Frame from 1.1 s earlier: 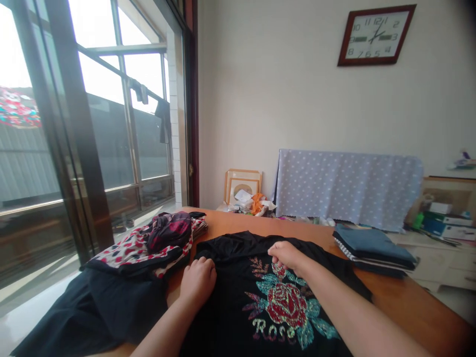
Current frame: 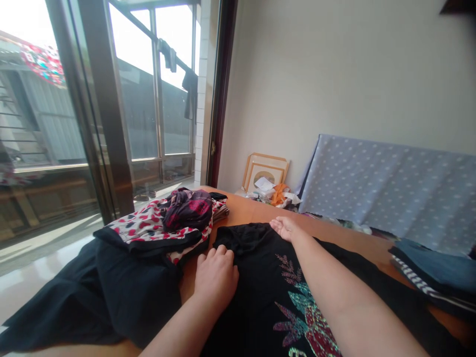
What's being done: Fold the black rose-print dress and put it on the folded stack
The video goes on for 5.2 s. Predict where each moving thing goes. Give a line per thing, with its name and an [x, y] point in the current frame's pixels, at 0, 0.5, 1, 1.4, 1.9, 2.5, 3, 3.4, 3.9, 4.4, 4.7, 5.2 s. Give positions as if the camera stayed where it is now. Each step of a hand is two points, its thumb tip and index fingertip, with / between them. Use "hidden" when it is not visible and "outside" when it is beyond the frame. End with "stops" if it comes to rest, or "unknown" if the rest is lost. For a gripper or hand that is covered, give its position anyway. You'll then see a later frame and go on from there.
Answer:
left hand: [234, 266]/[233, 266] [236, 266]/[233, 268] [235, 268]/[233, 269] [236, 268]/[233, 270] [235, 268]/[233, 269] [220, 252]/[222, 240] [218, 249]/[222, 243] [227, 252]/[230, 240] [226, 252]/[229, 244] [214, 255]/[213, 248] [234, 262]/[237, 261] [234, 266]/[231, 264]
right hand: [273, 214]/[272, 216] [241, 227]/[247, 226] [243, 226]/[244, 227] [237, 232]/[243, 233] [235, 218]/[235, 221] [227, 232]/[231, 231] [241, 215]/[240, 215] [242, 212]/[242, 212] [243, 211]/[242, 211] [234, 220]/[234, 214] [244, 218]/[245, 216] [257, 219]/[259, 218]

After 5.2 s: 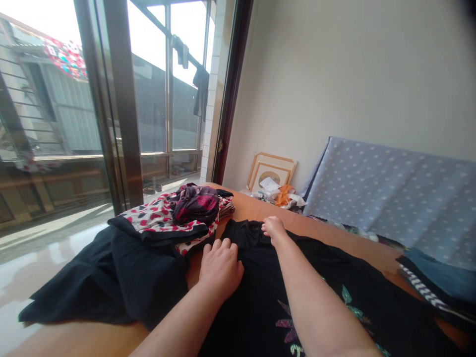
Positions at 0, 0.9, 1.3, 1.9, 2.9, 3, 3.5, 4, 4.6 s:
black rose-print dress: [279, 312] [298, 341] [304, 354] [304, 354] outside outside outside stops
left hand: [240, 262]/[237, 259] [239, 261]/[236, 259] [247, 261]/[238, 259] [249, 261]/[236, 261] [329, 316]/[319, 309] [351, 340]/[334, 318] outside/[328, 310] unknown
right hand: [263, 218]/[266, 217] [317, 249]/[315, 251] outside/[360, 339] outside/[373, 343] outside/[382, 334] [415, 356]/[392, 329] outside/[465, 353] outside outside

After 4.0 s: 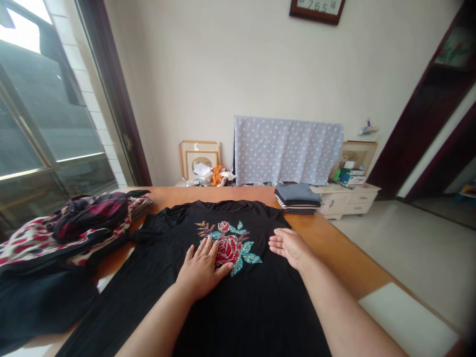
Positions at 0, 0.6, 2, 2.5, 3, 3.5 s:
black rose-print dress: [223, 288] [223, 288] [223, 288] [209, 259] [205, 260] [207, 263]
right hand: [274, 231]/[274, 233] [269, 245]/[271, 252] [276, 256]/[276, 259] [249, 209]/[249, 210] [238, 205]/[239, 204] [236, 194]/[239, 194]

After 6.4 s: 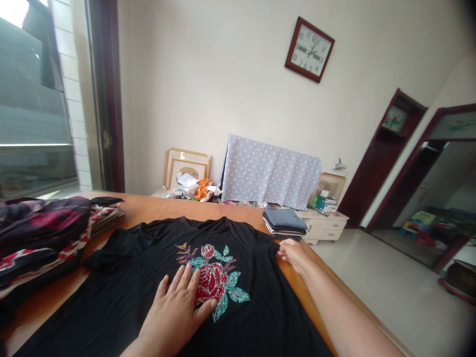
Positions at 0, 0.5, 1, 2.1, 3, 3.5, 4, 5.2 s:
black rose-print dress: [192, 302] [192, 300] [193, 305] [193, 310] [193, 313] [195, 323] [189, 343] [207, 292]
right hand: [280, 251]/[281, 248] [271, 239]/[273, 240] [267, 238]/[268, 242] [252, 240]/[253, 238] [249, 225]/[249, 226] [260, 252]/[259, 256] [230, 335]/[227, 310] [270, 277]/[263, 263]

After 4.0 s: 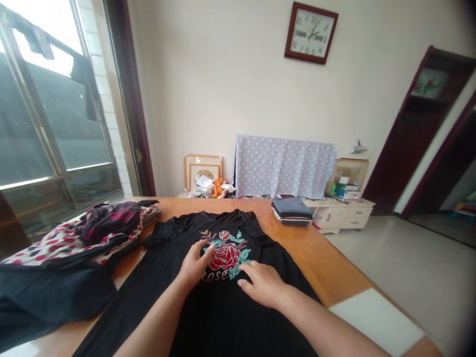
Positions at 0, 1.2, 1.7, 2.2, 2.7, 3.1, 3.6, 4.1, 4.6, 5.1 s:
black rose-print dress: [214, 288] [225, 262] [226, 253] [227, 254] [228, 257] [225, 259] [235, 259] [235, 263] stops
left hand: [214, 247]/[209, 242] [240, 211]/[239, 214] [261, 213]/[256, 212] [251, 209]/[250, 209] [253, 212]/[250, 214] [248, 215]/[245, 216] [266, 243]/[265, 235] [268, 239]/[266, 239] [273, 234]/[272, 235] [273, 242]/[274, 242]
right hand: [241, 283]/[239, 271] [272, 250]/[268, 241] [272, 253]/[268, 243] [272, 252]/[269, 242] [272, 253]/[269, 242] [272, 253]/[269, 242] [282, 245]/[275, 237] [287, 245]/[288, 248] [292, 244]/[290, 247] [288, 240]/[283, 237]

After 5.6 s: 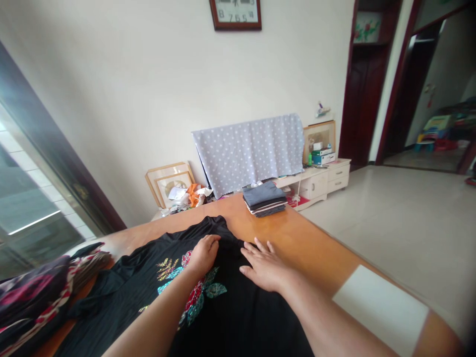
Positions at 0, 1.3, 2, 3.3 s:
black rose-print dress: [193, 305] [190, 315] [184, 326] outside
left hand: [217, 242]/[222, 240] [232, 266]/[242, 259] [242, 268]/[245, 253] [257, 276]/[251, 256]
right hand: [242, 267]/[241, 250] [245, 268]/[242, 252] [261, 247]/[261, 251] [305, 308]/[324, 323]

